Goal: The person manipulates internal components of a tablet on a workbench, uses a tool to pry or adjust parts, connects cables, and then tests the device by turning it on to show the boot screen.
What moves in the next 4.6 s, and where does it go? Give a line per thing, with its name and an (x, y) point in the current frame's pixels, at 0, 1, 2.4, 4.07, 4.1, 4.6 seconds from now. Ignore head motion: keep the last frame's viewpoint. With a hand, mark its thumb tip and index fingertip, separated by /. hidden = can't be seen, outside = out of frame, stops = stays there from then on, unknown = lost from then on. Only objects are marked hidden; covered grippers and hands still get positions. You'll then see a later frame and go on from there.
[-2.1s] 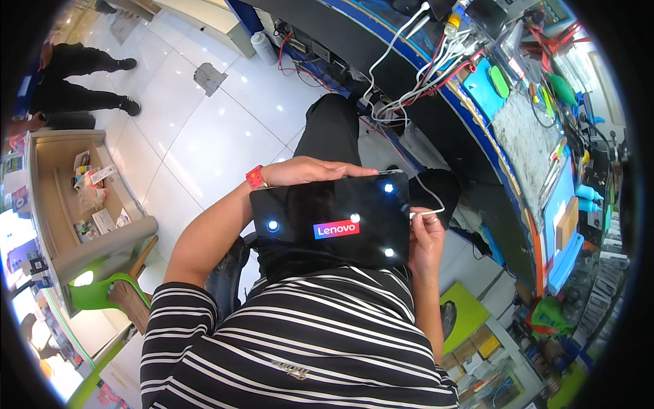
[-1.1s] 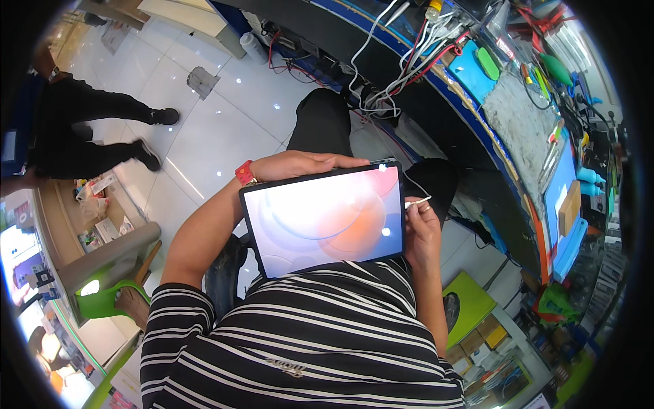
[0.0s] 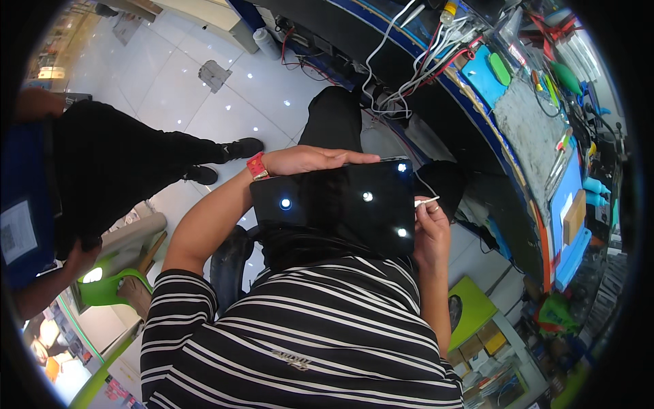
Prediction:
tablet body with white battery: (333, 211) (334, 210) (388, 181) (541, 165) (536, 163) (535, 164)
tablet screen panel: (333, 211) (334, 210) (388, 181) (544, 163) stops
white charging cable: (426, 187) (427, 188) (443, 181) stops
left hand: (354, 157)/(374, 168) (352, 156)/(374, 165) (387, 114)/(402, 114) (502, 126)/(499, 96) (503, 119)/(500, 91) (514, 104)/(497, 98)
right hand: (422, 206)/(416, 199) (417, 207)/(412, 198) (450, 191)/(448, 169) (529, 234)/(548, 217) (528, 234)/(547, 219) (526, 231)/(539, 222)

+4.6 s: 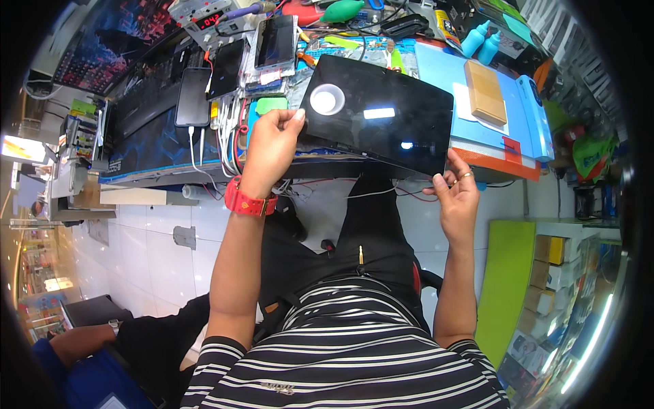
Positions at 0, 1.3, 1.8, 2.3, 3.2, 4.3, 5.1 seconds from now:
tablet body with white battery: (376, 123) (367, 132) (362, 124) (364, 128) (368, 131) (378, 119) (352, 159)
tablet screen panel: (377, 115) (385, 98) (388, 91) (395, 89) (381, 97) (505, 74) (479, 85)
left hand: (302, 115)/(299, 122) (311, 81)/(317, 86) (311, 78)/(323, 82) (315, 72)/(330, 74) (306, 78)/(324, 85) (348, 150)/(363, 157) (315, 180)/(328, 180)
right hand: (436, 176)/(447, 150) (403, 140)/(408, 137) (400, 131)/(406, 138) (406, 134)/(409, 133) (405, 156)/(413, 148) (521, 118)/(521, 105) (467, 122)/(482, 101)

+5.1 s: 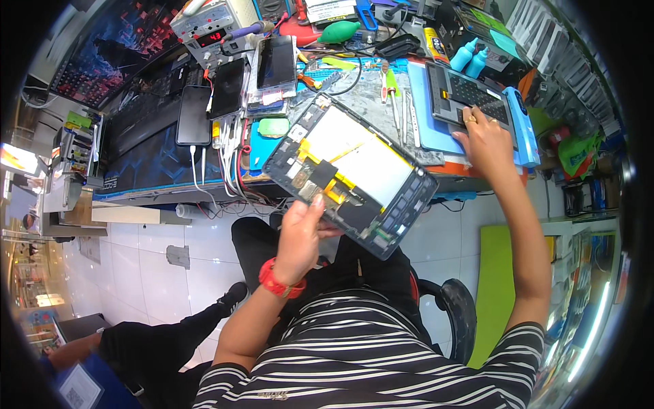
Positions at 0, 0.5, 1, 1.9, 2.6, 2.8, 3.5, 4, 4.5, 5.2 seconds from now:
tablet body with white battery: (350, 176) (318, 203) (337, 161) (343, 158) (353, 154) (366, 139) (369, 126) stops
white charging cable: (386, 205) (386, 205) (386, 205) (386, 205) (386, 205) (386, 205) (358, 210) (369, 207) (351, 262) (357, 210)
black smartphone with blue edge: (276, 61) (276, 61) (276, 61) (276, 61) (276, 61) (276, 61) (276, 61) (276, 61) (282, 50) (296, 144)
left hand: (319, 198)/(330, 197) (298, 157)/(293, 165) (351, 175)/(344, 146) (305, 203)/(286, 170) (261, 200)/(275, 193) (270, 190)/(271, 183) (268, 203)/(265, 207) (267, 118)/(252, 116) (297, 61)/(260, 55) (328, 185)/(268, 133)
right hand: (458, 136)/(472, 115) (371, 220)/(362, 216) (358, 198)/(350, 192) (378, 188)/(369, 181) (380, 189)/(372, 184) (393, 173)/(387, 172) (371, 207)/(371, 215) (396, 199)/(399, 197) (372, 246)/(372, 234) (341, 211)/(345, 182)

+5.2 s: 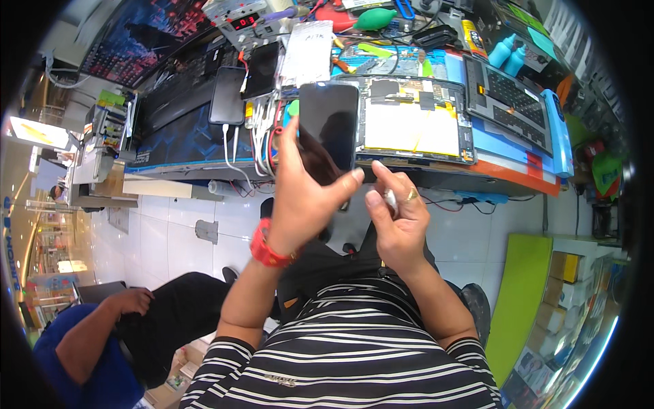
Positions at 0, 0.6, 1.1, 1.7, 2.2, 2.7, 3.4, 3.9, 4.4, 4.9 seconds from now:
white charging cable: (389, 200) (345, 218) (330, 233) (338, 248) (323, 251) (313, 266) (248, 149) (245, 153) (268, 112) (268, 112)
black smartphone with blue edge: (328, 128) (284, 168) (290, 172) (301, 169) (319, 169) (318, 189) (329, 37) (303, 44) (310, 41) (310, 41)
left hand: (357, 171)/(301, 115) (311, 178)/(282, 159) (309, 174)/(294, 163) (344, 193)/(285, 167) (291, 224)/(301, 188) (295, 207)/(304, 182) (230, 180)/(229, 181) (240, 191)/(231, 186) (295, 220)/(279, 204) (340, 158)/(328, 140)
right hand: (368, 199)/(374, 170) (353, 219)/(353, 213) (335, 232)/(338, 227) (347, 228)/(354, 195) (348, 208)/(346, 185) (335, 216)/(337, 187) (348, 33)/(351, 37) (315, 44)/(330, 50) (432, 170)/(436, 164) (465, 168)/(477, 157)

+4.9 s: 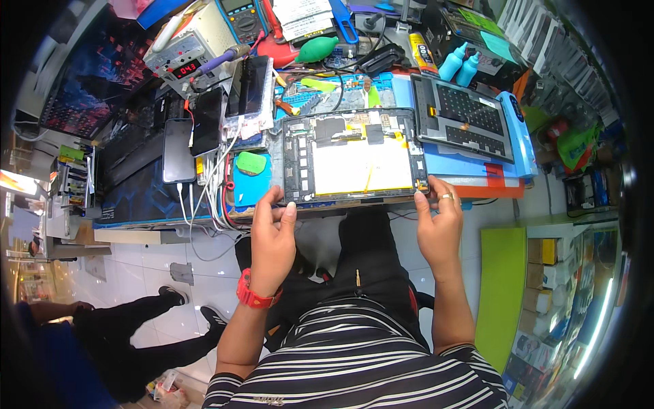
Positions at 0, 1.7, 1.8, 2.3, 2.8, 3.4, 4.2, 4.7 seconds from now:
tablet body with white battery: (354, 155) (331, 200) (328, 201) (319, 201) stops
thin metal screwdriver: hidden hidden hidden (407, 132) (387, 150) (381, 156) (375, 152) (379, 150)
left hand: (291, 207)/(279, 189) (291, 231)/(298, 219) stops
right hand: (421, 194)/(432, 180) (376, 114)/(377, 108) (378, 112)/(378, 104) (412, 117)/(421, 89) (389, 145)/(395, 117) (380, 147)/(388, 121) (368, 154)/(367, 124) (373, 153)/(380, 138)

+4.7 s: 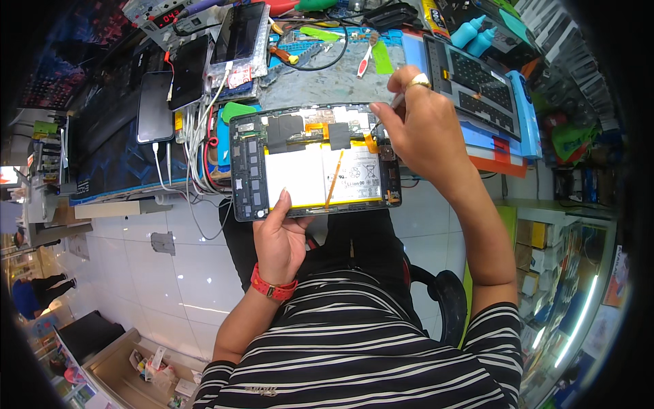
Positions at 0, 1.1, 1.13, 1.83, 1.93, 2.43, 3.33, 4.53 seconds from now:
thin metal screwdriver: (391, 107) (405, 107) (404, 108) (382, 82) (381, 85) (356, 86) (386, 97) (377, 107)
right hand: (385, 110)/(395, 94) (388, 117)/(403, 94) (393, 115)/(406, 94) (371, 77)/(386, 82) (371, 82)/(385, 85) (381, 90)/(339, 75) (391, 90)/(399, 69) (370, 113)/(378, 93)

